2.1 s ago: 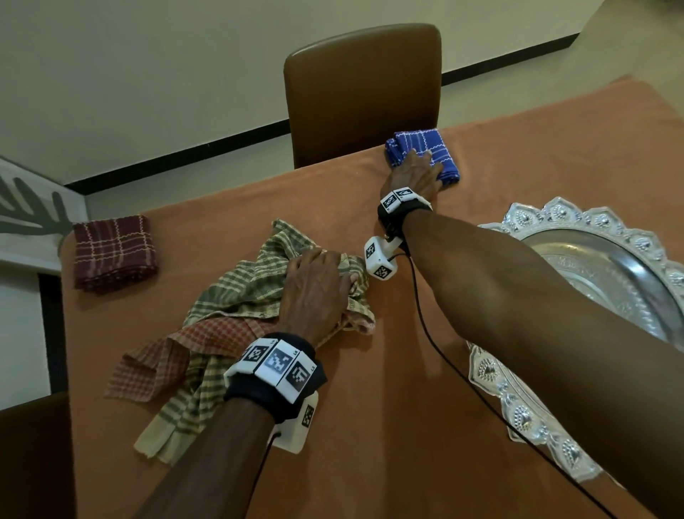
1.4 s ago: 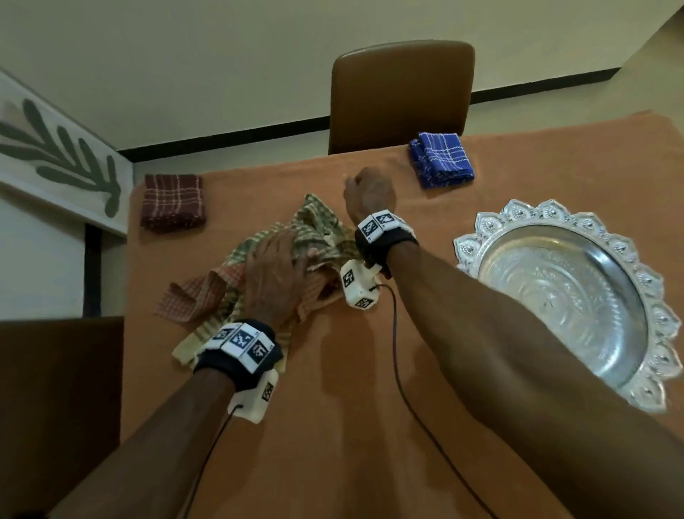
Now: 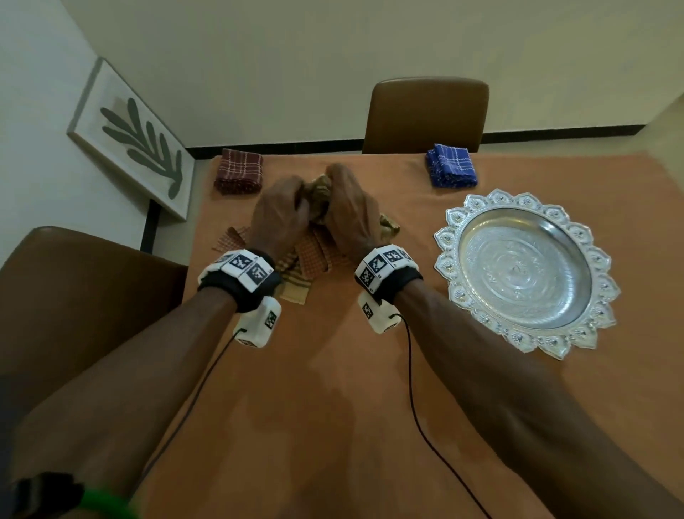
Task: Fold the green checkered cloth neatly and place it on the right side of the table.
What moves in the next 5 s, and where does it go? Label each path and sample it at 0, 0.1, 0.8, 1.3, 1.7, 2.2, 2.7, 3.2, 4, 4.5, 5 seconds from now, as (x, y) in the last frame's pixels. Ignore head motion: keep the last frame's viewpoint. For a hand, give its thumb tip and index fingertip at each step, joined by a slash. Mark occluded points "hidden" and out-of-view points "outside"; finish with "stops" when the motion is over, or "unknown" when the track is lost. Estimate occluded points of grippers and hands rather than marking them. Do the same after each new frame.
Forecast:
green checkered cloth: (318, 195) (302, 193) (276, 326) (310, 425) (310, 449) (310, 423) (313, 422) (310, 418) (300, 408) stops
left hand: (301, 195)/(303, 194) (269, 167)/(273, 167) (170, 359)/(162, 367) outside outside (206, 395)/(190, 400) (228, 348)/(219, 343) (216, 341)/(194, 349) (277, 366)/(269, 345) (299, 381)/(295, 351) (306, 379)/(300, 354)
right hand: (325, 189)/(328, 183) (322, 183)/(328, 173) (393, 324)/(383, 305) (444, 486)/(430, 467) (441, 492)/(437, 480) (402, 360)/(414, 358) (418, 326)/(423, 327) (426, 317)/(432, 318) (289, 371)/(295, 341) (307, 366)/(317, 337) (308, 371)/(323, 342)

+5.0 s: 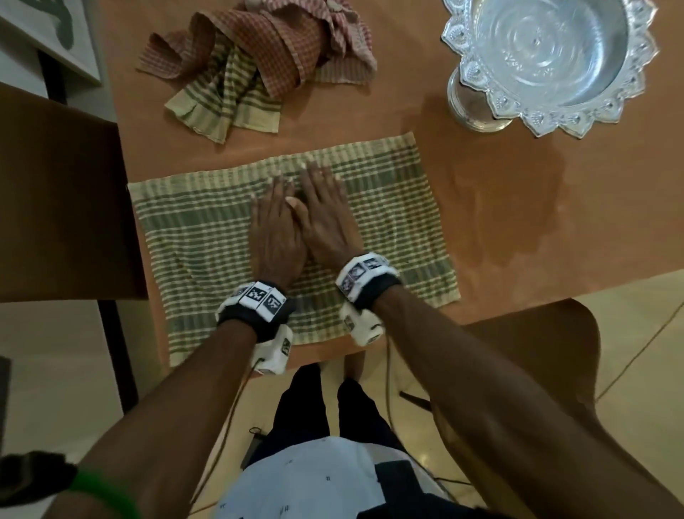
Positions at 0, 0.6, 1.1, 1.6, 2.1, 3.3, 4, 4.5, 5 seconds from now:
left hand: (297, 211)/(285, 188) (264, 244)/(240, 217) (286, 259)/(258, 229) (230, 277)/(187, 266) (152, 322)/(151, 323) (172, 271)/(129, 255) (295, 290)/(263, 269) (243, 295)/(201, 281) (452, 222)/(417, 235)
right hand: (297, 201)/(309, 170) (310, 244)/(320, 209) (305, 270)/(318, 231) (373, 242)/(399, 208) (367, 260)/(389, 221) (391, 245)/(415, 210) (321, 285)/(342, 247) (440, 261)/(468, 248) (436, 273)/(439, 270)

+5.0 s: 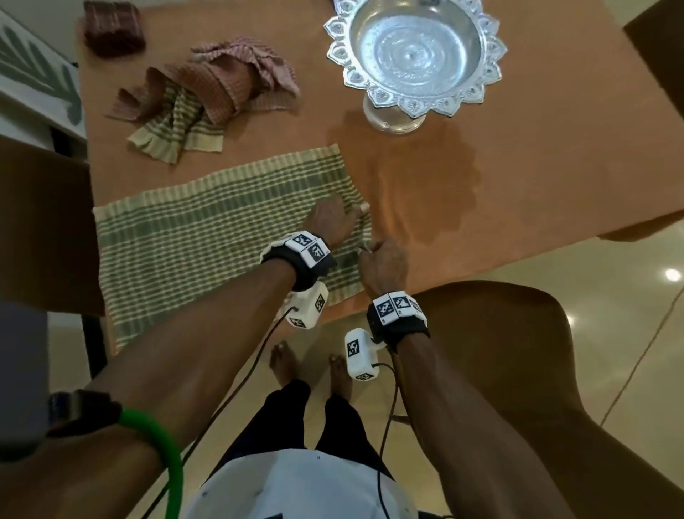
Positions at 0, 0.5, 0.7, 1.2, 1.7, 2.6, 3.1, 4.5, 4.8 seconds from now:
green checkered cloth: (233, 244) (228, 257) (232, 252) (199, 261) (189, 263) (176, 266) stops
left hand: (367, 204)/(341, 220) (310, 185)/(296, 186) (230, 173)/(227, 180) (132, 191)/(137, 197) (95, 217)/(86, 211) (84, 215)/(83, 214) (148, 246)/(123, 226) (161, 283)/(138, 263) (136, 271)/(113, 257)
right hand: (365, 253)/(369, 252) (296, 266)/(296, 257) (239, 290)/(234, 277) (138, 326)/(138, 316) (111, 369)/(117, 343) (119, 305)/(127, 307) (190, 204)/(202, 179) (199, 274)/(212, 245) (217, 239)/(236, 213)

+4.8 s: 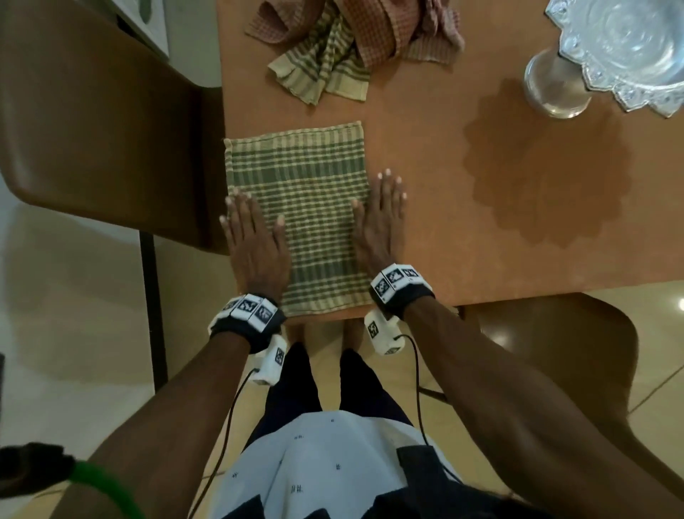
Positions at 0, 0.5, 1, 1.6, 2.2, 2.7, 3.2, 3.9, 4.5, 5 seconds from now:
green checkered cloth: (307, 219) (307, 219) (307, 219) (307, 219) (307, 219) (305, 225) (301, 222) (300, 184) (299, 176) (297, 172)
left hand: (277, 218)/(250, 197) (283, 173)/(262, 147) (283, 175)/(257, 151) (264, 238)/(233, 220) (231, 284)/(236, 290) (265, 296)/(241, 296) (245, 276)/(243, 263) (228, 183)/(227, 180) (233, 146)/(228, 155) (221, 132)/(207, 143)
right hand: (360, 200)/(379, 175) (336, 155)/(348, 130) (365, 179)/(382, 154) (375, 230)/(395, 213) (371, 268)/(388, 266) (389, 285)/(398, 273) (381, 256)/(380, 258) (368, 174)/(369, 171) (359, 123)/(359, 135) (365, 114)/(373, 121)

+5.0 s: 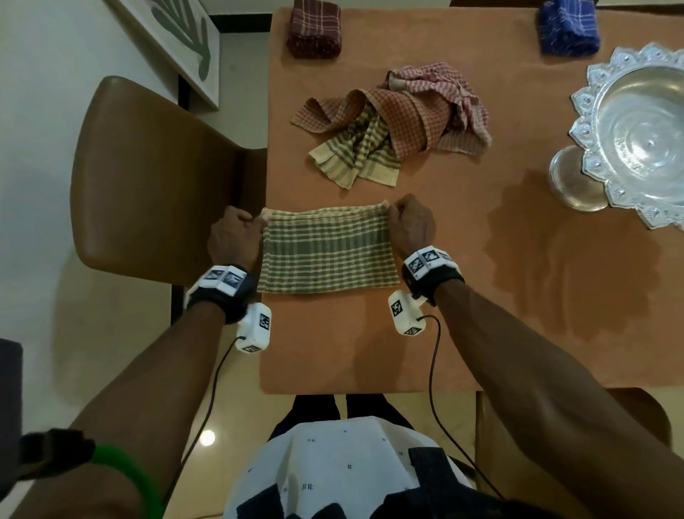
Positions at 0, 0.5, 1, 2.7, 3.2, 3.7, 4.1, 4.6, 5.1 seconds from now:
green checkered cloth: (327, 249) (328, 248) (328, 248) (287, 249) (284, 245) (284, 245) (284, 255) (365, 268) (367, 264)
left hand: (263, 213)/(250, 220) (314, 251)/(303, 224) (312, 255)/(299, 227) (268, 226)/(260, 223) unknown
right hand: (394, 201)/(401, 206) (349, 248)/(364, 221) (338, 242)/(351, 216) (265, 301)/(266, 285) unknown

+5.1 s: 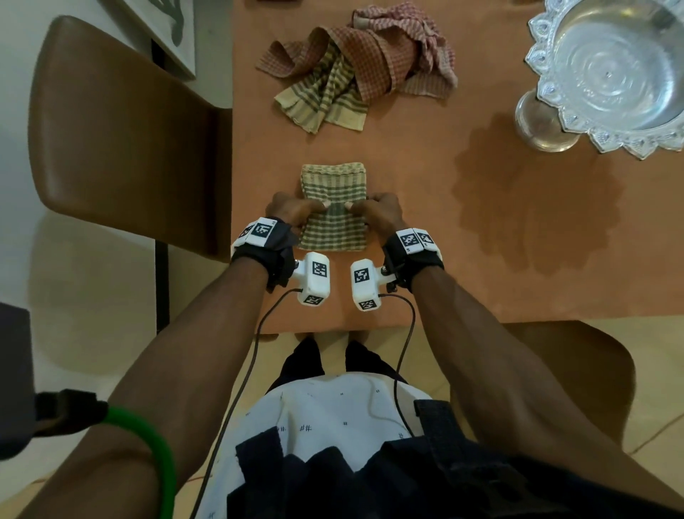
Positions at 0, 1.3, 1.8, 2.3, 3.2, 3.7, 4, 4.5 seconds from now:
green checkered cloth: (333, 207) (345, 196) (353, 199) (381, 205) outside outside outside outside
left hand: (334, 203)/(312, 208) (333, 179)/(318, 196) unknown
right hand: (343, 210)/(352, 213) (368, 181)/(376, 174) unknown

